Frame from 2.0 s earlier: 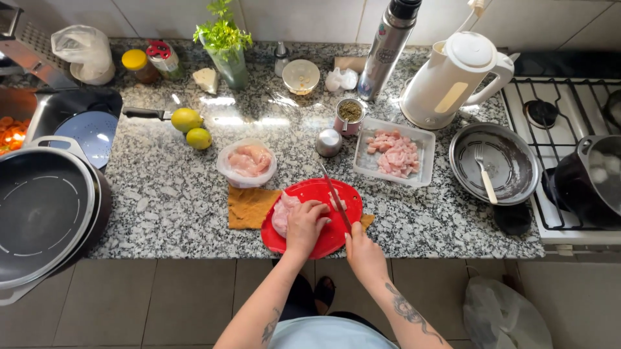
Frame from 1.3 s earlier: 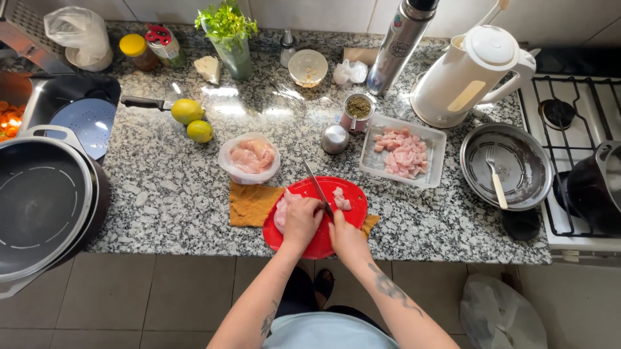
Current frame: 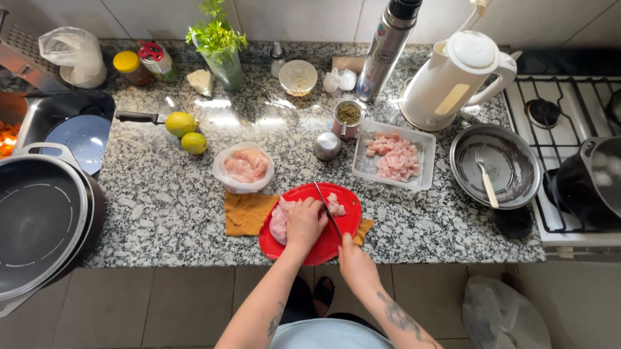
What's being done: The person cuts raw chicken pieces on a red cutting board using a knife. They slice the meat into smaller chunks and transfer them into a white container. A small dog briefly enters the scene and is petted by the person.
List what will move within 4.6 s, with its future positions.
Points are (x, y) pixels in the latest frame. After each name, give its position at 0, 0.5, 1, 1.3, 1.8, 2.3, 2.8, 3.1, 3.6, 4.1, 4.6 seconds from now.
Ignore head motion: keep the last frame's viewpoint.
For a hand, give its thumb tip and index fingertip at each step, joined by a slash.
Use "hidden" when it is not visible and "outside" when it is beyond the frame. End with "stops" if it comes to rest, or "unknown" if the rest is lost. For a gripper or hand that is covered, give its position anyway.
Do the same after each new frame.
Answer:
large kitchen knife with black handle: (335, 224) (345, 223) (347, 221) (332, 235) (326, 237) (334, 231) (344, 219) (324, 224) (334, 224) (324, 225) (326, 219)
left hand: (323, 211)/(319, 209) (309, 206)/(307, 197) (305, 216)/(301, 216) (310, 218)/(303, 219) (301, 219)/(300, 215) (320, 214)/(319, 210) (318, 214)/(317, 209) (312, 221)/(312, 212) stops
right hand: (338, 246)/(346, 234) (349, 252)/(356, 238) (349, 247)/(357, 243) (342, 263)/(347, 252) (336, 265)/(343, 258) (340, 254)/(347, 239) (349, 249)/(355, 236) (333, 252)/(339, 239) (340, 252)/(348, 240) (329, 249)/(336, 240) (332, 245)/(338, 234)

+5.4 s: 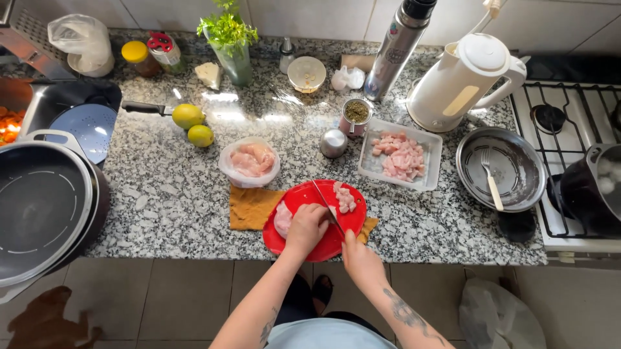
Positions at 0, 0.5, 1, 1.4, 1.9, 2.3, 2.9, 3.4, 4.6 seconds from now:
large kitchen knife with black handle: (336, 220) (342, 212) (327, 210) (338, 215) (355, 241) (386, 225) (348, 232) (349, 232) (386, 219)
raw chicken fillet piece: (282, 219) (282, 219) (282, 219) (282, 219) (282, 219) (282, 219) (282, 219) (282, 219) (316, 211)
bunch of diced chicken chunks: (344, 199) (344, 199) (344, 199) (344, 199) (344, 199) (348, 201) (327, 207) (334, 201) hidden
left hand: (326, 222)/(327, 215) (325, 221)/(325, 210) (321, 219)/(321, 213) (321, 223)/(319, 214) (327, 222)/(334, 214) (340, 200)/(346, 189) (330, 220)/(314, 194) (337, 209)/(327, 193) (312, 227)/(319, 214)
right hand: (342, 245)/(347, 235) (346, 236)/(353, 226) (331, 240)/(339, 228) (345, 243)/(351, 237) (370, 263)/(372, 254) (398, 246)/(396, 227) (359, 247)/(353, 227) (360, 243)/(356, 223) (398, 263)/(397, 237)

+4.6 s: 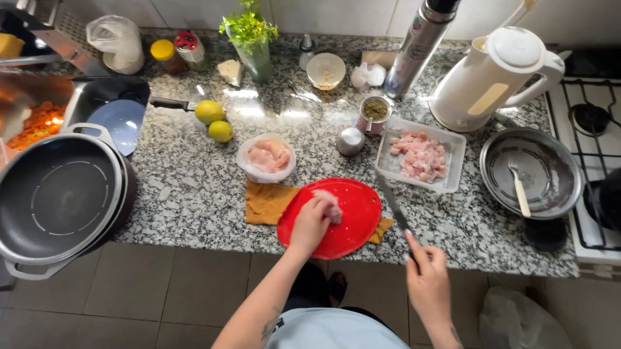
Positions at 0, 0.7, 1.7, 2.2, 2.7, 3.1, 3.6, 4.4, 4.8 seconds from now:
large kitchen knife with black handle: (399, 216) (368, 226) (342, 203) (371, 216) (357, 223) (362, 217) (337, 196) (338, 198) (359, 208)
raw chicken fillet piece: (328, 206) (339, 211) (309, 219) (335, 207) (307, 213) (306, 214) (311, 207) (305, 209) (309, 212)
left hand: (324, 221)/(331, 209) (338, 224)/(334, 220) (316, 225)/(313, 214) (337, 208)/(336, 210) (346, 216)/(346, 213) (344, 212)/(342, 206) (335, 212)/(336, 210) (336, 214)/(338, 209) (340, 220)/(338, 208)
right hand: (409, 261)/(409, 235) (378, 257)/(382, 247) (345, 229)/(353, 220) (377, 245)/(381, 241) (361, 251)/(369, 243) (366, 248)/(374, 237) (343, 224)/(350, 219) (343, 225)/(350, 220) (363, 234)/(369, 228)

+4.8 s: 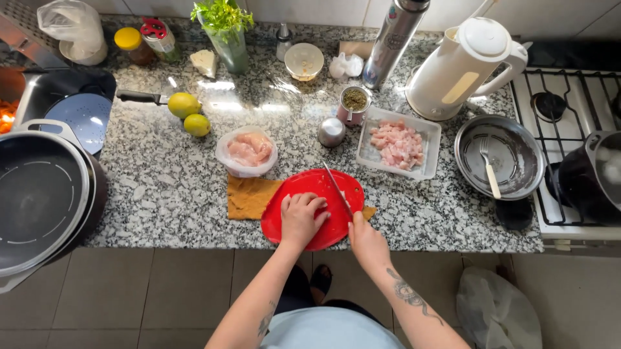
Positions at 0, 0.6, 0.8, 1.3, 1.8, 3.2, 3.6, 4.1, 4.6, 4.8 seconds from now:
large kitchen knife with black handle: (343, 202) (320, 198) (332, 218) (354, 235) (353, 232) (352, 226) (352, 225) (352, 225) (350, 225) (346, 214)
raw chicken fillet piece: (294, 207) (296, 208) (287, 202) (290, 210) (290, 210) (330, 209) (332, 207) stops
left hand: (325, 214)/(323, 203) (317, 211)/(317, 208) (309, 199)/(307, 197) (326, 199)/(328, 201) (332, 206)/(333, 194) (328, 219)/(323, 212) (336, 215)/(336, 210) (340, 213)/(339, 210) (339, 212)/(338, 205) (339, 212)/(339, 204)
right hand: (348, 227)/(354, 221) (328, 227)/(333, 219) (342, 243)/(350, 232) (373, 264)/(374, 248) (369, 251)/(365, 230) (369, 261)/(369, 244) (369, 260)/(370, 244) (361, 260)/(366, 243) (357, 260)/(363, 242) (349, 242)/(355, 232)

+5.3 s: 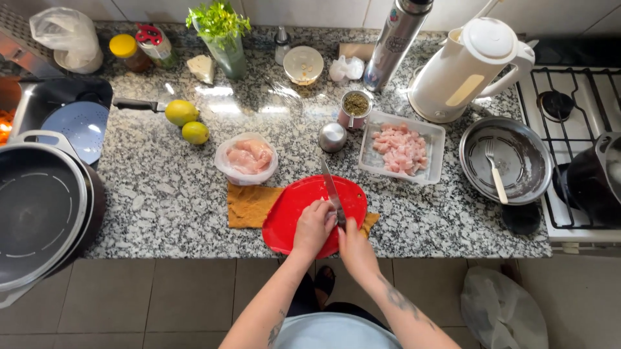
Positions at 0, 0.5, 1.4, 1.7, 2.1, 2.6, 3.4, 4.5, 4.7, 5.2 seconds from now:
large kitchen knife with black handle: (338, 206) (339, 211) (350, 237) (340, 238) (329, 225) (329, 232) (365, 222) (349, 232) (339, 211) (343, 227)
raw chicken fillet piece: (330, 215) (301, 221) (324, 221) (322, 222) (317, 223) (316, 220) (292, 214) stops
thin pale chicken scrap: hidden (341, 210) (312, 181) stops
left hand: (333, 218)/(332, 212) (307, 218)/(304, 211) (315, 224)/(319, 219) (320, 226)/(321, 218) (318, 225)/(317, 216) (315, 224)/(314, 216) (314, 220)/(317, 210) (336, 220)/(336, 213) (334, 221)/(334, 214) (331, 219)/(330, 216)
right hand: (340, 237)/(348, 233) (352, 240)/(353, 220) (365, 268)/(367, 258) (354, 268)/(358, 256) (336, 249)/(340, 239) (339, 259)/(343, 248) (367, 246)/(373, 233) (354, 259)/(360, 250) (345, 241)/(353, 233) (351, 256)/(359, 245)

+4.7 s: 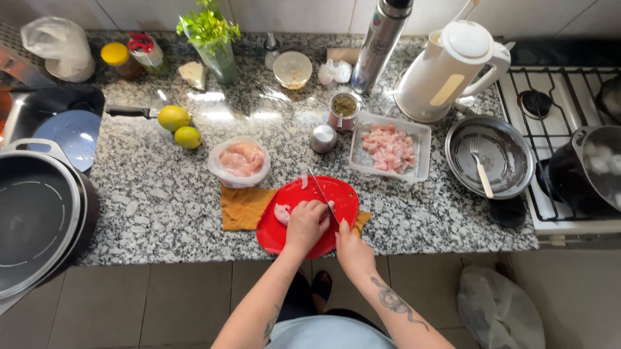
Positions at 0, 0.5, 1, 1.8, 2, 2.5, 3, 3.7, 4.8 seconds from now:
large kitchen knife with black handle: (330, 208) (334, 223) (333, 207) (334, 211) (335, 209) (352, 212) (365, 215) (407, 223) (337, 228)
raw chicken fillet piece: (281, 213) (281, 213) (281, 213) (281, 213) (281, 213) (281, 213) (281, 213) (288, 218) (322, 213)
small bunch of chicken chunks: (329, 207) (338, 201) (338, 201) (338, 201) (338, 201) (331, 201) (360, 186) hidden hidden
left hand: (326, 218)/(325, 211) (322, 215)/(321, 212) (327, 213)/(327, 210) (328, 214)/(329, 209) (328, 210)/(327, 207) (319, 203)/(319, 192) (354, 200)/(354, 178) (286, 222)/(291, 220) (324, 216)/(322, 210)
right hand: (337, 237)/(344, 229) (343, 252)/(350, 241) (337, 238)/(345, 230) (338, 238)/(345, 228) (337, 237)/(345, 229) (358, 235)/(361, 226) (369, 227)/(364, 223) (412, 263)/(415, 239) (346, 257)/(353, 248)

